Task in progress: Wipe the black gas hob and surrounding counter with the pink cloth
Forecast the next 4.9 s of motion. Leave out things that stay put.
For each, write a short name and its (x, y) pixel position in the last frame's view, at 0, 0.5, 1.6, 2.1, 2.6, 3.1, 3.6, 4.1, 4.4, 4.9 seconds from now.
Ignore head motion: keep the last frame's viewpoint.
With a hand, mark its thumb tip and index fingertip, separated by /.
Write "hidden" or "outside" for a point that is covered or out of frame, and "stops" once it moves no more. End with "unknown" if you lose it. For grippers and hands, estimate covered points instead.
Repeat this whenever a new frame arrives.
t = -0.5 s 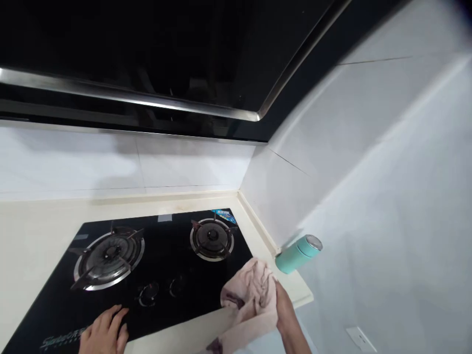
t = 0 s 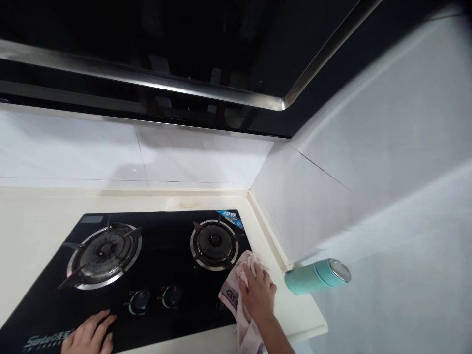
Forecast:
pink cloth with purple print: (242, 295) (249, 259) (237, 315) (260, 307) (318, 317) outside (280, 290) (249, 280) (205, 298) (203, 298)
right hand: (244, 277)/(243, 264) (244, 232)/(236, 224) (241, 309)/(235, 287) (269, 298)/(267, 284) (319, 321)/(317, 306) outside (293, 286)/(294, 271) (238, 281)/(245, 268) (197, 315)/(199, 301) (201, 303)/(196, 284)

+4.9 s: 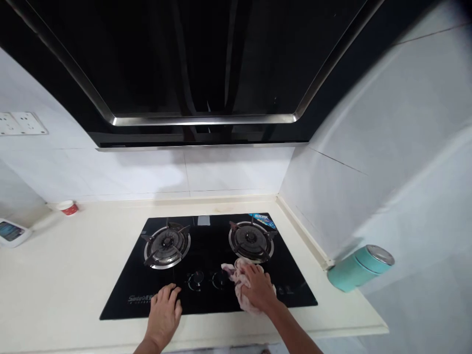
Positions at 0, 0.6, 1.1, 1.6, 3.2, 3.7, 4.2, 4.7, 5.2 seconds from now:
pink cloth with purple print: (246, 283) (231, 310) (209, 350) (314, 347) hidden hidden hidden (206, 316) (168, 319)
left hand: (176, 299)/(180, 290) (176, 299)/(181, 290) (175, 298)/(181, 290) (177, 296)/(181, 288) (198, 344)/(189, 325) outside/(169, 336) outside outside outside
right hand: (245, 286)/(239, 271) (221, 328)/(218, 306) outside (320, 337)/(315, 318) unknown

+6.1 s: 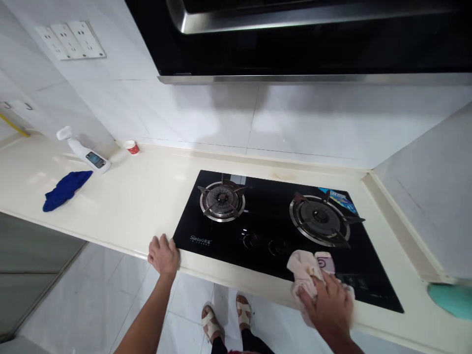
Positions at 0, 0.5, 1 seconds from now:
pink cloth with purple print: (313, 277) (222, 258) (212, 249)
right hand: (303, 288)/(309, 278) (217, 284)/(216, 263) (215, 261)/(212, 248)

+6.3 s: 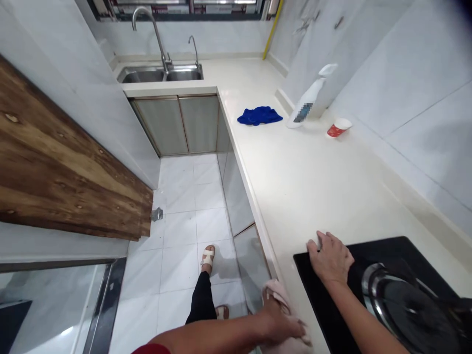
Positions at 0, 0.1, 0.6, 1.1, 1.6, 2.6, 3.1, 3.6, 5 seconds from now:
pink cloth with purple print: hidden hidden (298, 233) (281, 208) (270, 171) (299, 235) (295, 240) (304, 229) (311, 225)
right hand: (313, 241)/(318, 235) (313, 241)/(318, 235) (315, 245)/(317, 235) (312, 240)/(317, 233) (313, 239)/(317, 232) (318, 238)/(315, 232) (313, 235)/(320, 232) (307, 225)/(325, 225) (333, 219)/(341, 221)

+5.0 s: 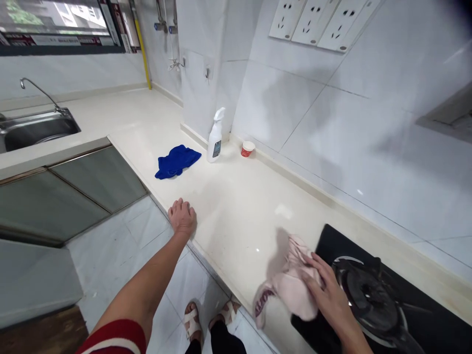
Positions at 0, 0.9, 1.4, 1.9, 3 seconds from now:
pink cloth with purple print: (291, 285) (225, 270) (308, 341) outside outside
right hand: (305, 274)/(305, 261) (213, 291)/(214, 268) outside outside outside

